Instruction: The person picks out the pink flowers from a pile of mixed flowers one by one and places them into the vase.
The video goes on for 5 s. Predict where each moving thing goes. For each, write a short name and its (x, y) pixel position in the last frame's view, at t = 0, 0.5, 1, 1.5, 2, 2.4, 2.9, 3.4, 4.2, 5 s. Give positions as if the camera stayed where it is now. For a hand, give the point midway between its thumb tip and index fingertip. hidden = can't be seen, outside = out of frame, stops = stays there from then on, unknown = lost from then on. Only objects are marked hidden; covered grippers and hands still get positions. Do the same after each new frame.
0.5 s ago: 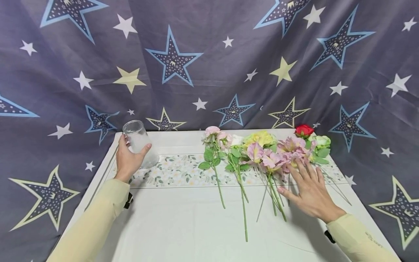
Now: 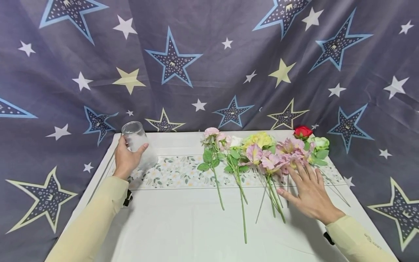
frosted glass vase: (139, 145) (140, 144) (146, 147) (152, 150) (158, 153) (164, 155) (168, 157) stops
left hand: (133, 138) (134, 139) (141, 143) (147, 145) (153, 148) (158, 150) (162, 151) (162, 151) (156, 159) (169, 173)
right hand: (278, 175) (277, 176) (275, 175) (274, 176) (273, 176) (273, 176) (272, 177) (269, 177) (261, 175) (249, 173)

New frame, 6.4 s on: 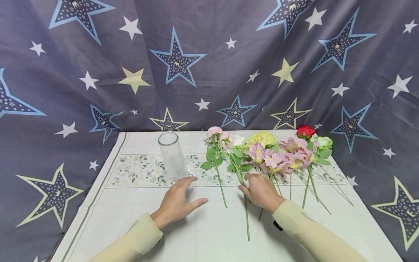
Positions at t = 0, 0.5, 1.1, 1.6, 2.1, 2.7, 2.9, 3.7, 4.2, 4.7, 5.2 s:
pale pink peony stem: (221, 140) (221, 140) (222, 140) (220, 136) (220, 127) (219, 116) (219, 115) (217, 112) (213, 115) (210, 118) (206, 121)
left hand: (197, 187) (197, 190) (198, 191) (198, 191) (200, 191) (204, 186) (206, 184) (214, 175) (217, 171) stops
right hand: (236, 183) (235, 185) (237, 185) (239, 183) (236, 179) (232, 178) (230, 179) (221, 182) (216, 183) (215, 186) (213, 187)

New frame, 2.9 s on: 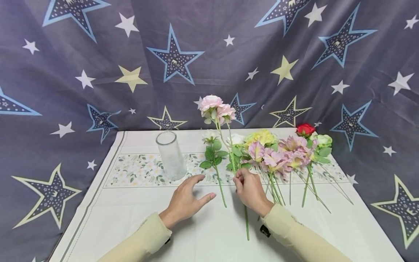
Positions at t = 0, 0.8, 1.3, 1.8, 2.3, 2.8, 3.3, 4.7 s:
pale pink peony stem: (217, 114) (216, 111) (211, 113) (208, 117) (204, 121) (204, 117) (199, 116) (165, 92)
left hand: (205, 183) (212, 174) (216, 170) (216, 170) (216, 170) (213, 168) (209, 165) (187, 146)
right hand: (229, 178) (219, 181) (215, 183) (213, 186) (212, 186) (211, 185) (221, 177) (235, 179)

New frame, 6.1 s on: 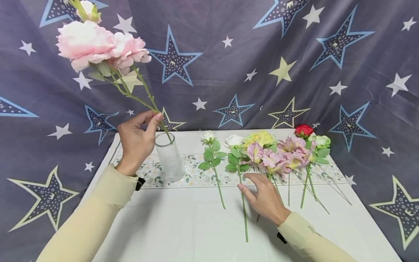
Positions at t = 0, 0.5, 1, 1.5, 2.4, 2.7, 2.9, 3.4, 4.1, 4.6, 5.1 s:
pale pink peony stem: (105, 55) (121, 66) (136, 82) (148, 86) (167, 112) stops
left hand: (157, 115) (157, 117) (159, 128) (162, 134) (159, 144) (162, 149) (165, 151) (176, 159) (191, 170) (196, 175) (196, 178)
right hand: (235, 179) (235, 180) (235, 180) (234, 181) (234, 180) (236, 179) (238, 177) (247, 173) (263, 176) (268, 182) (264, 190)

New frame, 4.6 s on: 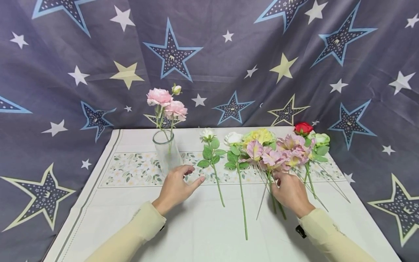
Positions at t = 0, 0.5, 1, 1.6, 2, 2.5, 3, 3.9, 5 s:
pink and yellow iris stem: (254, 151) (254, 150) (254, 150) (253, 145) (253, 142) (251, 139) (249, 137) (241, 134) (230, 133)
left hand: (195, 173) (195, 176) (196, 177) (197, 178) (198, 179) (199, 179) (201, 177) (208, 173) (220, 165)
right hand: (268, 180) (264, 188) (265, 188) (261, 183) (258, 181) (254, 179) (250, 177) (240, 175) (225, 176)

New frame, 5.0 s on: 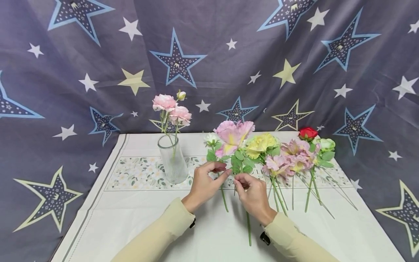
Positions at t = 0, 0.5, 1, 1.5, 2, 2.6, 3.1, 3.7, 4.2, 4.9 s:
pink and yellow iris stem: (234, 138) (231, 140) (228, 142) (223, 139) (213, 137) (195, 127) (184, 118) (163, 102) (151, 92) (149, 98)
left hand: (224, 169) (226, 166) (225, 167) (218, 165) (209, 162) (195, 152) (185, 144) (170, 129) (160, 120) (155, 123)
right hand: (229, 180) (226, 181) (224, 182) (226, 179) (237, 177) (243, 177) (244, 176) unknown

